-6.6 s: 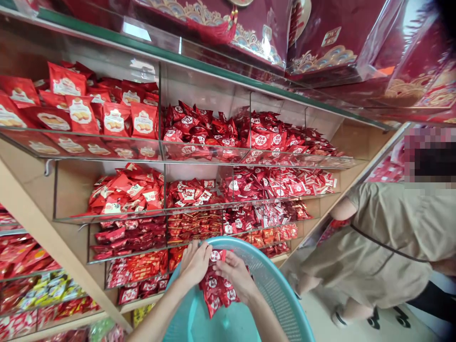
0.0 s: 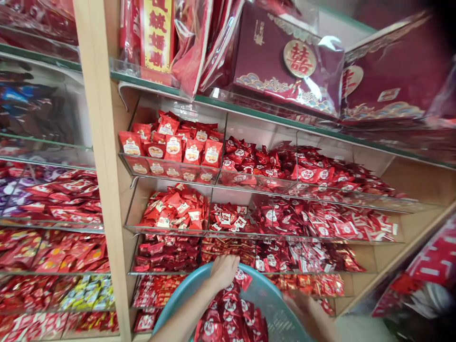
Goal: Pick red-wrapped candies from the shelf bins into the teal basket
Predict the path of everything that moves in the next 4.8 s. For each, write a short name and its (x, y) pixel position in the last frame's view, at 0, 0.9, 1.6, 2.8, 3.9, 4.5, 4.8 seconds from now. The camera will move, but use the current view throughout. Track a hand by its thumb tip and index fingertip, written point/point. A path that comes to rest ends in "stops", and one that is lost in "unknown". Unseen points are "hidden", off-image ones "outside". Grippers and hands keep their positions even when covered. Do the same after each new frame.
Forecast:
teal plastic basket: (235, 314) (235, 320) (231, 341) outside (228, 318) (227, 331) (228, 336)
red candy with white round label: hidden hidden (289, 208) (238, 298) hidden hidden hidden
red candy with white round label: hidden hidden hidden hidden (260, 166) (273, 169) (262, 248)
left hand: (239, 255)/(238, 267) (228, 249)/(226, 264) (226, 247)/(224, 261) stops
right hand: (285, 289)/(288, 295) (266, 175)/(271, 164) (273, 215)/(282, 189) (238, 292)/(245, 295) (257, 167)/(254, 164) (286, 161)/(285, 163) (271, 241)/(270, 245)

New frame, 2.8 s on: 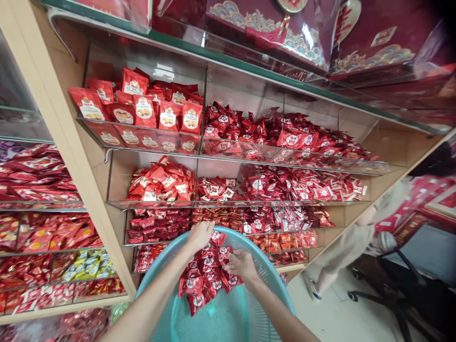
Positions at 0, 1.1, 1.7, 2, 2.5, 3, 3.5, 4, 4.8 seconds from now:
teal plastic basket: (217, 294) (217, 272) (215, 280) (216, 284) (212, 294) (211, 294) (215, 294) (216, 292) (218, 269)
red candy with white round label: hidden (242, 133) (254, 133) (244, 212) (232, 239) (228, 276) hidden hidden hidden
right hand: (225, 251)/(232, 254) (239, 133)/(236, 131) (267, 122)/(266, 126) (252, 205)/(251, 208) (237, 234)/(235, 235) (229, 280)/(227, 273) (233, 276)/(232, 272) (235, 270)/(235, 265) (251, 182)/(249, 184)

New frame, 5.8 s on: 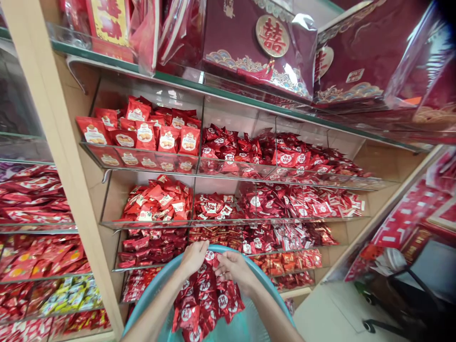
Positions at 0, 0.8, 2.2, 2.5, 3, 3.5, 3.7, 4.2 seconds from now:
teal plastic basket: (212, 302) (219, 295) (221, 294) (221, 294) (216, 291) (214, 289) (212, 289) (208, 291)
small red candy packet: (217, 263) (269, 225) hidden hidden hidden hidden hidden hidden
left hand: (209, 240)/(207, 255) (213, 233)/(209, 252) (213, 233)/(208, 251) (213, 233)/(208, 252) (210, 232)/(206, 251) (208, 232)/(204, 252) (206, 233)/(202, 253) (199, 235)/(194, 235)
right hand: (217, 254)/(220, 264) (281, 222)/(280, 226) unknown

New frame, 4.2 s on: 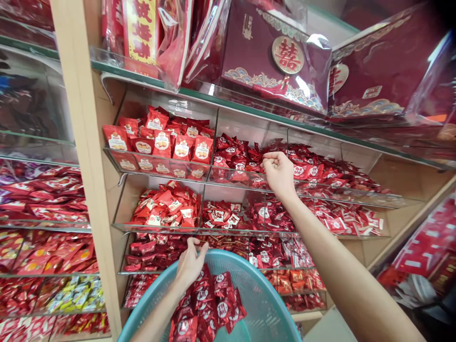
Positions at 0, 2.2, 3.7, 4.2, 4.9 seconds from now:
teal plastic basket: (212, 304) (212, 327) outside (220, 328) (215, 310)
left hand: (206, 243)/(200, 243) (213, 248)/(208, 242) (224, 256)/(220, 251) (221, 253)/(218, 250) (213, 250)/(210, 248)

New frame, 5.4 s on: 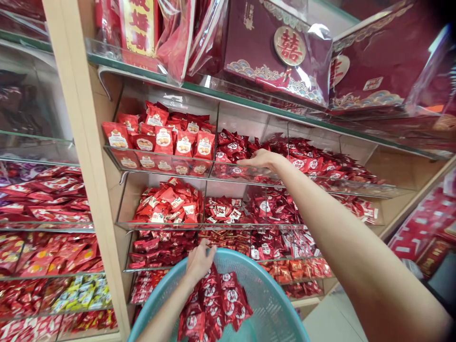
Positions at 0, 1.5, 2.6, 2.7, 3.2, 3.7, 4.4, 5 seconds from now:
teal plastic basket: (221, 304) (220, 302) (220, 307) (222, 309) (221, 315) (234, 326) outside outside
orange-red candy packet: hidden (262, 152) (249, 213) (250, 216) (241, 239) (241, 256) (193, 268) hidden
left hand: (214, 246)/(211, 245) (215, 243)/(212, 242) (216, 245)/(212, 244) (216, 245)/(212, 245) (218, 245)/(220, 250) (236, 259)/(233, 263) (188, 282)/(181, 291) (185, 286)/(177, 295)
right hand: (236, 165)/(250, 162) (270, 143)/(271, 147) (254, 230)/(252, 230) (255, 230)/(254, 231) (240, 247)/(238, 250) (248, 257)/(242, 261) (299, 290)/(303, 302) (311, 303)/(315, 318)

